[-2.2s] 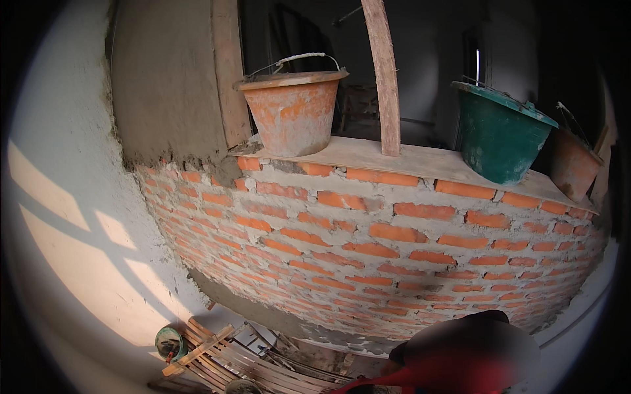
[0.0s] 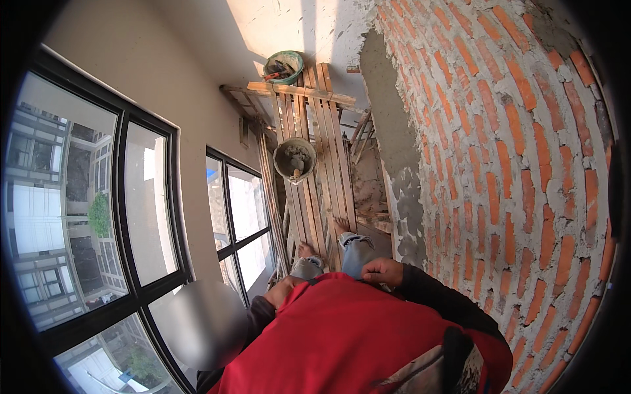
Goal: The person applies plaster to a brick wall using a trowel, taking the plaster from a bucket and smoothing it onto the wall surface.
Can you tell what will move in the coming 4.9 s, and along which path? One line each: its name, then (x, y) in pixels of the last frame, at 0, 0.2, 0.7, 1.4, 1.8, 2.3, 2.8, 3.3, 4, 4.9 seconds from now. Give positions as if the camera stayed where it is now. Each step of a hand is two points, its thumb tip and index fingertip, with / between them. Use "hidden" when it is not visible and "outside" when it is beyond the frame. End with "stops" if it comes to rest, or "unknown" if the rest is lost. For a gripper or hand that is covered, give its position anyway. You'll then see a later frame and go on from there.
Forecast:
grey plaster bucket: (294, 159) (294, 159) (294, 159) (294, 159) (294, 159) (294, 159) (294, 159) (305, 153) (301, 201) (302, 213)
wooden-handled trowel: (297, 168) (297, 168) (297, 168) (297, 168) (297, 168) (297, 168) (297, 168) (306, 160) (326, 216) (299, 213)
left hand: (306, 301)/(310, 292) (305, 298)/(308, 292) (279, 276)/(288, 283) (288, 339)/(292, 332) (291, 323)/(294, 319) (299, 307)/(301, 306) (295, 221)/(295, 222) (289, 174)/(294, 173) (308, 213)/(313, 215) (291, 232)/(293, 231)
right hand: (363, 278)/(367, 285) (360, 274)/(364, 281) (384, 249)/(382, 256) (416, 281)/(402, 284) (409, 269)/(403, 270) (398, 245)/(396, 245) (318, 194)/(321, 196) (294, 165)/(296, 170) (336, 230)/(339, 227) (310, 218)/(310, 214)

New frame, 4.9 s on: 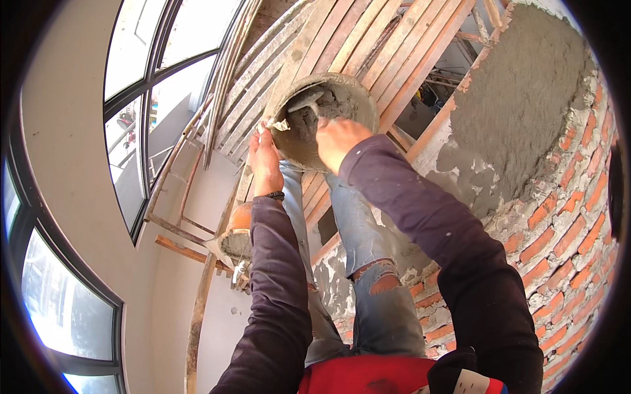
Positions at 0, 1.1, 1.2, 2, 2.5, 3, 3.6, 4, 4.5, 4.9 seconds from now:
grey plaster bucket: (323, 116) (348, 125) (347, 122) (352, 122) (367, 121) (363, 125) (359, 130) (357, 121) (368, 124) (376, 133)
wooden-handled trowel: (313, 106) (361, 125) (352, 143) (384, 151) (351, 129) (356, 123) (361, 138) (327, 142) (361, 128) (350, 143)
left hand: (266, 130)/(270, 125) (295, 119)/(301, 123) (288, 121)/(291, 124) (285, 117)/(291, 131) (305, 118)/(305, 137) (306, 118)/(311, 131) (308, 115)/(313, 129) (289, 111)/(295, 126) (329, 114)/(323, 122) (328, 122)/(319, 133)
right hand: (336, 140)/(336, 125) (369, 165)/(372, 139) (358, 181)/(362, 155) (399, 193)/(404, 184) (356, 157)/(358, 154) (354, 164)/(357, 163) (372, 169)/(375, 167) (339, 156)/(332, 154) (371, 147)/(368, 163) (355, 156)/(354, 169)

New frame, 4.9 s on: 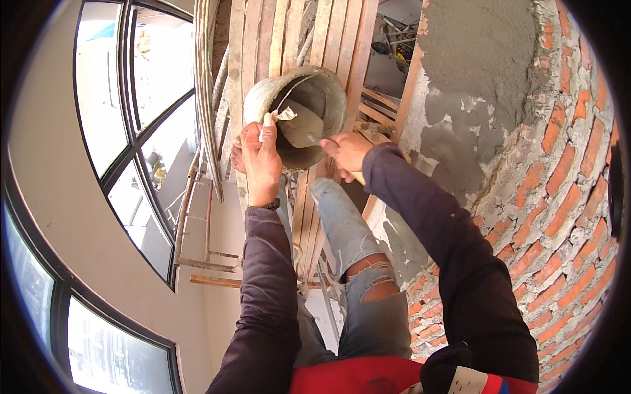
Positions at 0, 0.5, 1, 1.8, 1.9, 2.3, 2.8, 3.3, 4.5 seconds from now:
grey plaster bucket: (296, 116) (298, 123) (301, 122) (311, 120) (311, 119) (312, 121) (296, 122) (287, 121) (299, 122)
wooden-handled trowel: (309, 132) (339, 112) (316, 149) (330, 130) (320, 135) (317, 124) (357, 123) (393, 99) (306, 126)
left hand: (266, 123)/(268, 136) (269, 136)/(274, 144) (266, 134)/(273, 140) (289, 128)/(289, 136) (283, 129)/(285, 136) (271, 130)/(278, 130) (242, 136)/(251, 130) (228, 142)/(234, 131) (265, 132)/(270, 134)
right hand: (319, 143)/(326, 155) (355, 131)/(364, 126) (334, 142)/(341, 163) (351, 143)/(357, 137) (344, 150)/(347, 142) (347, 149)/(350, 142) (374, 156)/(378, 154) (409, 123)/(408, 128) (340, 143)/(343, 138)

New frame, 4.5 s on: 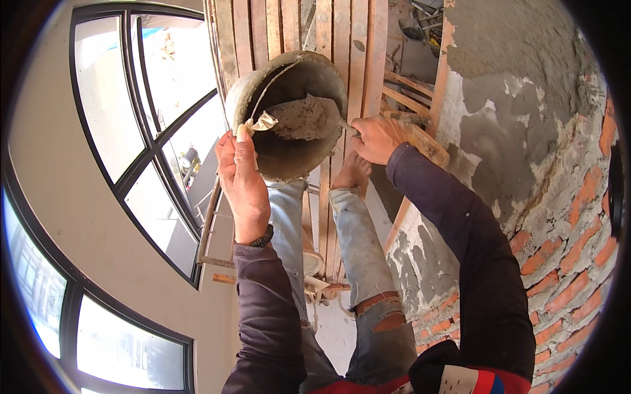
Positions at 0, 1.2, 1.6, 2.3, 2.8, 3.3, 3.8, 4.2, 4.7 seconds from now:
grey plaster bucket: (288, 116) (295, 117) (290, 120) (288, 121) (272, 200) (426, 386) hidden outside outside
wooden-handled trowel: (314, 119) (371, 110) (308, 134) (332, 151) (548, 172) (459, 255) (437, 348) outside (526, 217)
left hand: (240, 134)/(255, 134) (276, 155)/(290, 125) (261, 157)/(276, 127) (243, 171)/(246, 146) (235, 249)/(242, 222) outside unknown
right hand: (357, 138)/(361, 132) (411, 146)/(412, 134) (343, 141)/(340, 137) (382, 186)/(386, 180) (543, 168)/(541, 170) (494, 270)/(489, 253) (454, 362)/(460, 337) (458, 383)/(466, 361) (520, 241)/(522, 225)

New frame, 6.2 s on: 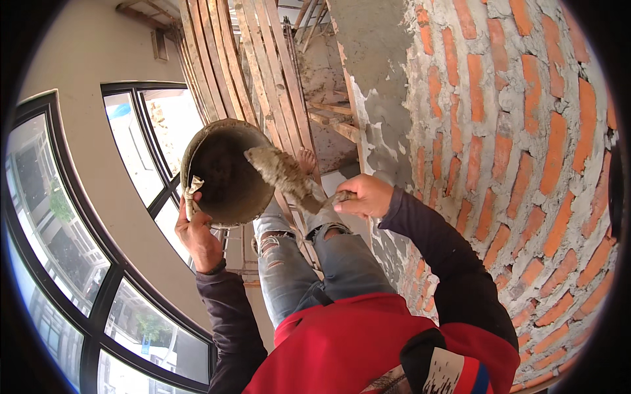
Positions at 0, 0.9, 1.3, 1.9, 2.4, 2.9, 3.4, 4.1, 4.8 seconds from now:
grey plaster bucket: (229, 172) (258, 197) (288, 230) (351, 220) (277, 199) (213, 168) (209, 192) (257, 142) (241, 146)
wooden-handled trowel: (293, 181) (289, 169) (308, 183) (344, 176) (289, 173) (260, 166) (385, 110) (284, 158) (269, 164)
left hand: (203, 213)/(197, 190) (223, 235)/(229, 203) (217, 262)/(230, 214) (304, 226)/(315, 189) (220, 235)/(225, 186) (185, 216)/(174, 188) (191, 221)/(188, 205) (241, 186)/(250, 156) (204, 194)/(198, 165)
right hand: (337, 202)/(339, 198) (322, 195)/(317, 178) (345, 224)/(345, 197) (376, 191)/(375, 172) (339, 199)/(345, 182) (315, 190)/(320, 178) (389, 121)/(394, 119) (310, 164)/(308, 159) (316, 184)/(318, 174)

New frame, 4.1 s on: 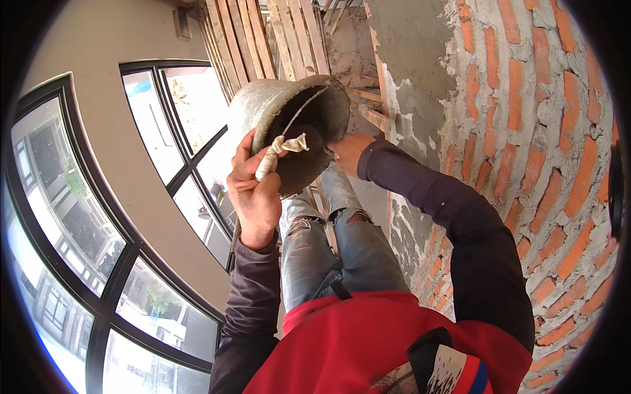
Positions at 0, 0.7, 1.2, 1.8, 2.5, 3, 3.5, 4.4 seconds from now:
grey plaster bucket: (291, 132) (270, 134) (245, 177) (315, 198) (406, 262) (383, 209) (375, 210) (399, 221)
wooden-handled trowel: (314, 146) (298, 153) (442, 121) (329, 149) (388, 184) (321, 174) (351, 140) (370, 131)
left hand: (270, 178)/(283, 147) (229, 183)/(223, 152) (217, 197)/(214, 183) (231, 246)/(235, 198) (264, 326)/(292, 260) (224, 289)/(242, 196) (200, 295)/(210, 202) (204, 296)/(187, 166)
right hand: (340, 155)/(338, 149) (346, 177)/(349, 167) (444, 134)/(446, 132) (375, 199)/(365, 170) (419, 227)/(418, 187) (353, 215)/(354, 172) (376, 202)/(373, 177) (400, 188)/(399, 159)

